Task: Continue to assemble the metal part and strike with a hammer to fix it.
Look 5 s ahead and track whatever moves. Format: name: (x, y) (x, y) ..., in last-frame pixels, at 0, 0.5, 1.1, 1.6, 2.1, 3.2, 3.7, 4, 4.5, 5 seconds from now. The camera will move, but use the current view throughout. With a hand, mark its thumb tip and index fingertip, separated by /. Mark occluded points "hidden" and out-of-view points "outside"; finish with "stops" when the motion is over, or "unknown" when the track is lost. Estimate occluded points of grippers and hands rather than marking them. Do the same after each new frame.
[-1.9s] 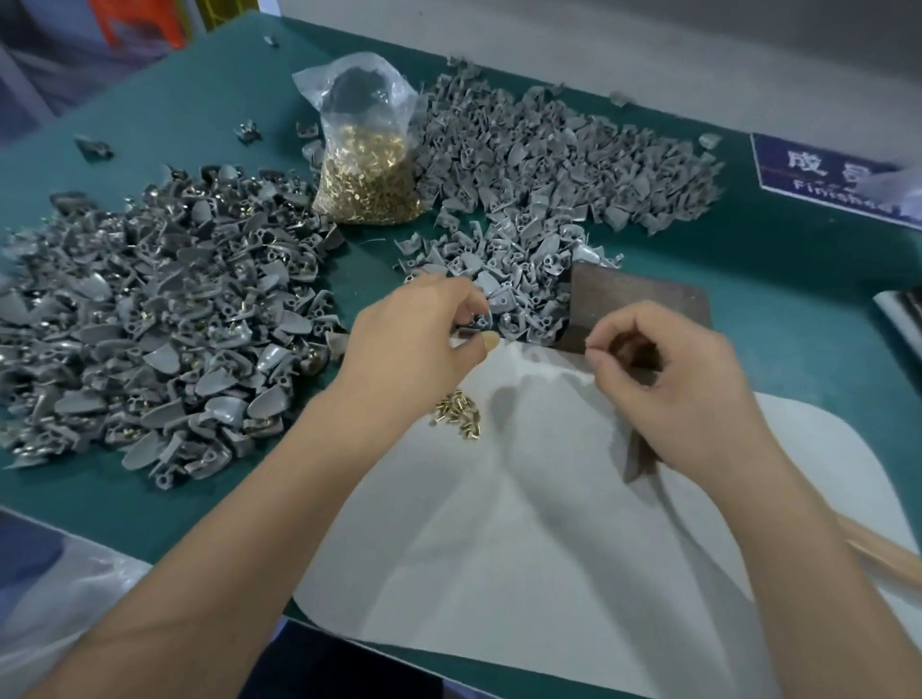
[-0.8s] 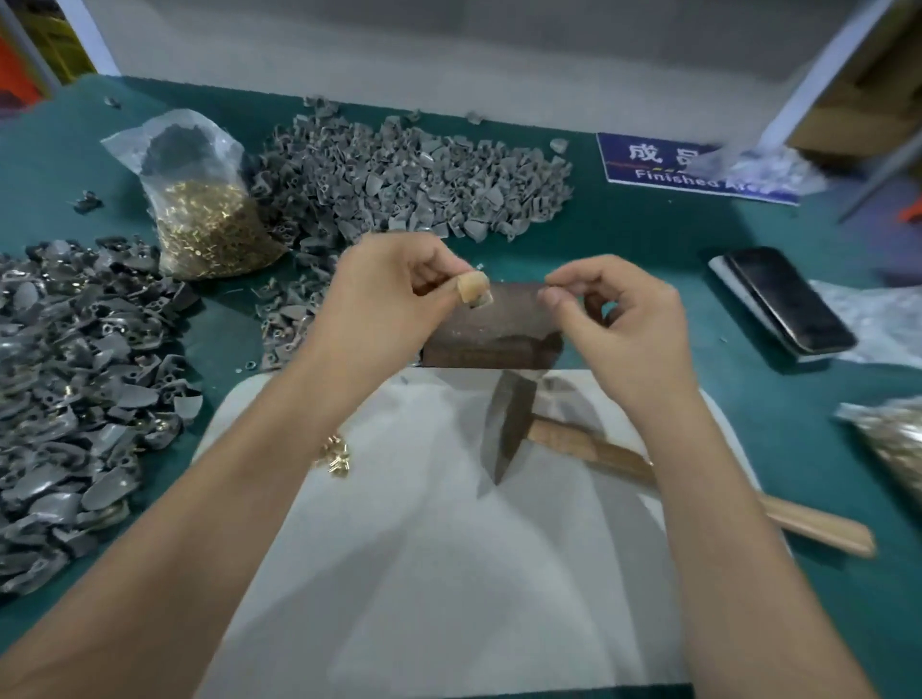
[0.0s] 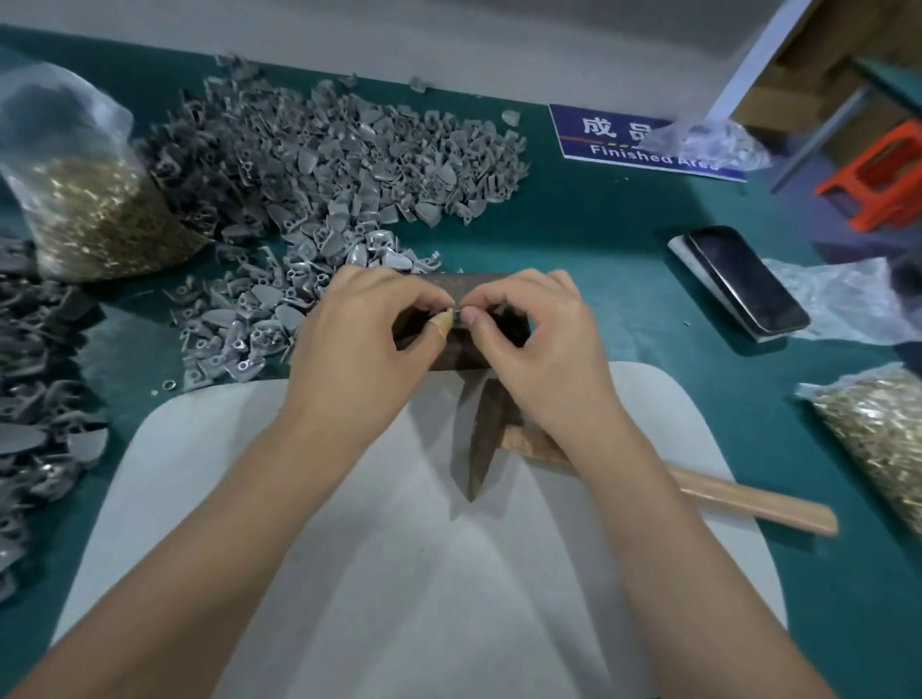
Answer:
wooden-handled hammer: (555, 450) (555, 450) (555, 450) (555, 450) (571, 450) (583, 280) (573, 301) (576, 293) (568, 440) (539, 468)
small grey metal clip: (455, 317) (457, 318) (458, 318) (460, 318) (462, 321) (462, 320) (464, 318) (463, 320) (463, 320) (444, 349)
tiny brass rivet: hidden hidden hidden (455, 310) (460, 316) (461, 317) (464, 314) (463, 317) (463, 316) (446, 344)
left hand: (444, 316)/(448, 305) (446, 313)/(451, 301) (448, 311)/(453, 305) (455, 313)/(454, 304) (444, 308)/(448, 302) (442, 308)/(444, 305) (439, 308)/(443, 309) (442, 306)/(443, 306) (442, 305)/(443, 305) (419, 343)/(424, 335)
right hand: (472, 315)/(464, 313) (463, 297)/(453, 311) (467, 301)/(456, 301) (462, 301)/(447, 291) (543, 456)/(544, 426) (582, 276)/(548, 258) (574, 286)/(549, 279) (583, 283)/(552, 274) (546, 444)/(540, 412) (479, 367)/(481, 334)

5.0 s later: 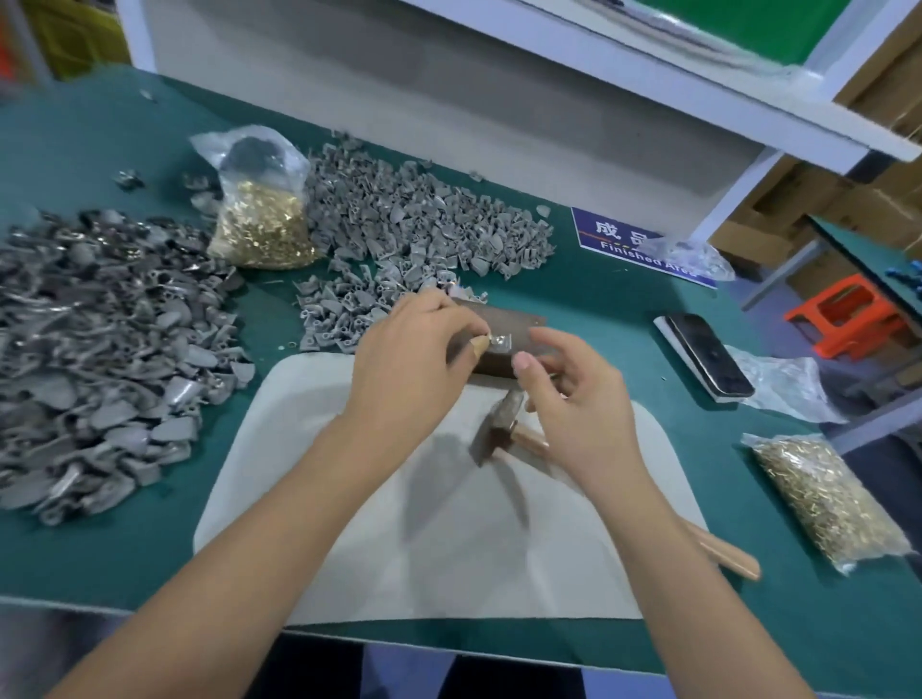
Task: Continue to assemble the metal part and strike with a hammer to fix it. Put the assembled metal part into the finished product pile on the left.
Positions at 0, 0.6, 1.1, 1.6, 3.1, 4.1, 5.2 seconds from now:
small grey metal clip: (498, 343) (103, 328) (124, 309) hidden hidden hidden hidden
left hand: (483, 336)/(485, 333) (82, 343)/(74, 334) (131, 330)/(122, 323) (326, 385)/(334, 387) (452, 358)/(433, 323) (417, 349)/(427, 329) (424, 355)/(428, 346)
right hand: (519, 359)/(523, 338) (121, 311)/(104, 303) (192, 308)/(170, 304) (387, 431)/(387, 420) (463, 359)/(459, 365) (459, 355)/(456, 364) (453, 360)/(451, 370)

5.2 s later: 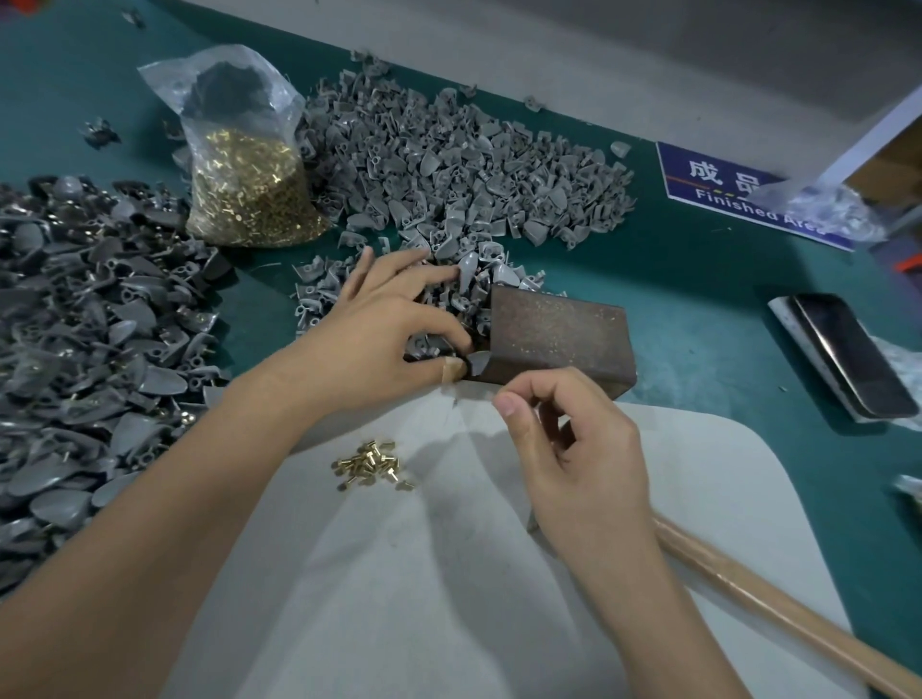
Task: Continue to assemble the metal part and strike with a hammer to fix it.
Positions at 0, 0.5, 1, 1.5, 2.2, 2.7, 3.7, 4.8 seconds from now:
small grey metal clip: hidden hidden (433, 341) (460, 280) (559, 335) (554, 341) stops
left hand: (467, 369)/(473, 356) (459, 360)/(465, 352) (447, 351)/(465, 314) (460, 285)/(481, 258) (545, 325)/(554, 315) (543, 336)/(555, 326) (550, 335)/(550, 330) (550, 335)/(552, 327)
right hand: (506, 391)/(504, 407) (511, 389)/(506, 404) (540, 379)/(531, 394) (572, 366)/(572, 359) (595, 330)/(592, 328) (568, 337)/(559, 338) (568, 335)/(560, 338) (568, 337)/(564, 356)

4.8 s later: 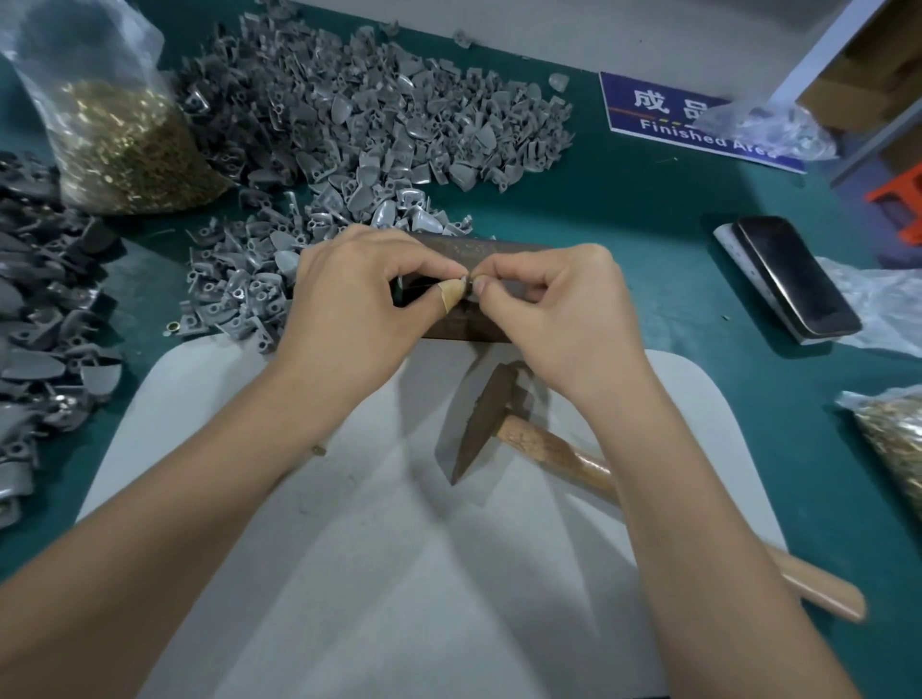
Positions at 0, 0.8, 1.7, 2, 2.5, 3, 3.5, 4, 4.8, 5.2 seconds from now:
wooden-handled hammer: (569, 461) (569, 459) (604, 287) (604, 290) (612, 277) (610, 276) (594, 283) (586, 296) (602, 295) (596, 290)
right hand: (484, 279)/(479, 298) (534, 461)/(539, 421) (607, 271)/(594, 220) (609, 272)/(588, 238) (620, 267)/(598, 223) (622, 268)/(606, 225) (608, 273)/(592, 224) (590, 284)/(574, 238) (612, 281)/(590, 238) (603, 282)/(585, 231)

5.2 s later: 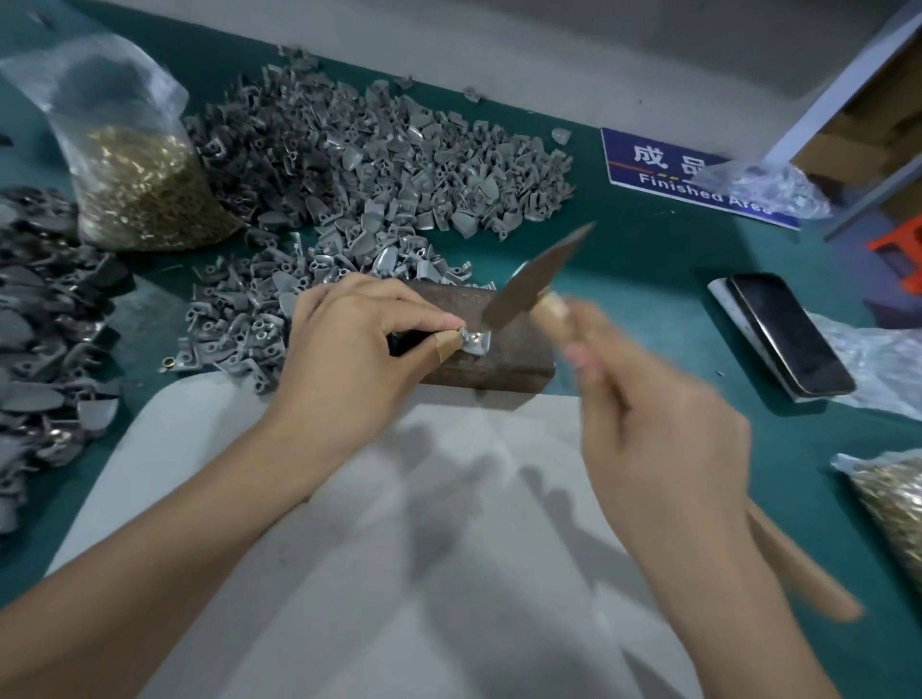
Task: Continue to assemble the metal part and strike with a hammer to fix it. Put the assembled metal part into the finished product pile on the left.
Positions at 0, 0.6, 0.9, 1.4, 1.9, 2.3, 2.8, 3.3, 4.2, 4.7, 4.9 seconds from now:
wooden-handled hammer: (583, 350) (577, 364) (592, 349) (593, 359) (638, 401) (599, 568) (579, 555) stops
small grey metal clip: (475, 340) (473, 344) (475, 344) (476, 345) (480, 345) (481, 339) (84, 435) outside hidden hidden hidden
left hand: (466, 332)/(468, 318) (463, 332)/(464, 321) (464, 333)/(467, 321) (451, 328)/(462, 318) (460, 330)/(456, 319) (465, 337)/(467, 329) (51, 465)/(40, 446) outside (202, 432)/(220, 434) (222, 383)/(266, 341) (245, 370)/(262, 356)
right hand: (589, 344)/(574, 293) (582, 350)/(563, 305) (596, 345)/(582, 296) (599, 346)/(576, 303) (649, 397)/(631, 349) (569, 564)/(567, 518) (79, 464)/(65, 406) outside (282, 512)/(304, 476) (305, 470)/(334, 472) (317, 460)/(339, 464)

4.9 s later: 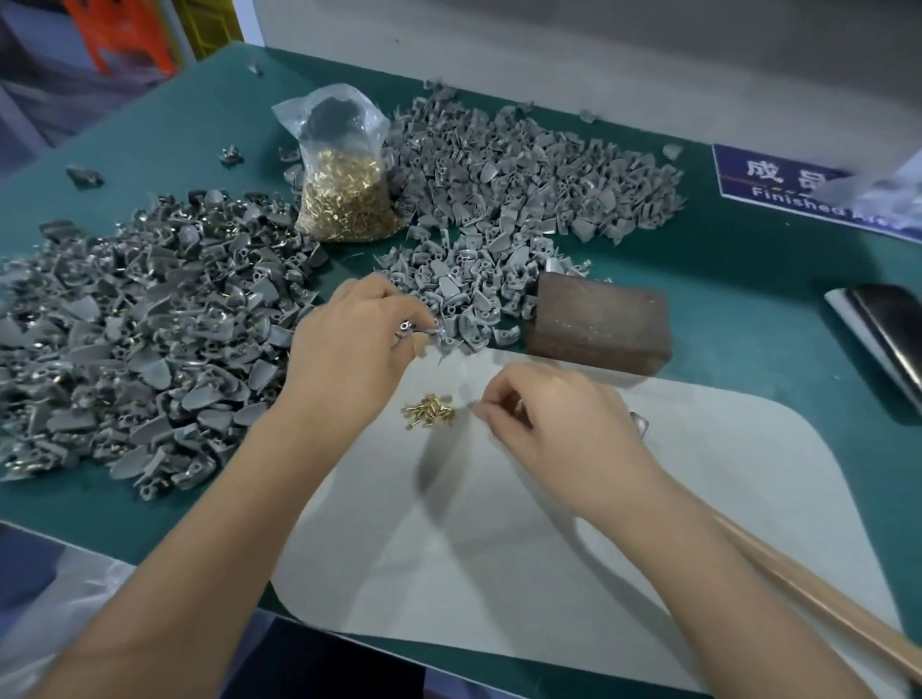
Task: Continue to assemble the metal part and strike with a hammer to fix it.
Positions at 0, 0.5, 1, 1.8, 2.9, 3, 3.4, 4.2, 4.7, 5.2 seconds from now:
small grey metal clip: (408, 329) (615, 283) (623, 324) stops
tiny brass rivet: (471, 406) (562, 355) (649, 306) (612, 317) stops
left hand: (422, 330)/(433, 320) (604, 295)/(640, 274) (608, 318)/(608, 313) stops
right hand: (477, 401)/(492, 407) (654, 304)/(659, 303) (657, 311)/(646, 299) (617, 318)/(619, 319) (624, 313)/(612, 313) (627, 314)/(614, 313) (623, 315)/(617, 303) (628, 316)/(624, 317) (630, 308)/(617, 318) (627, 315)/(617, 313)

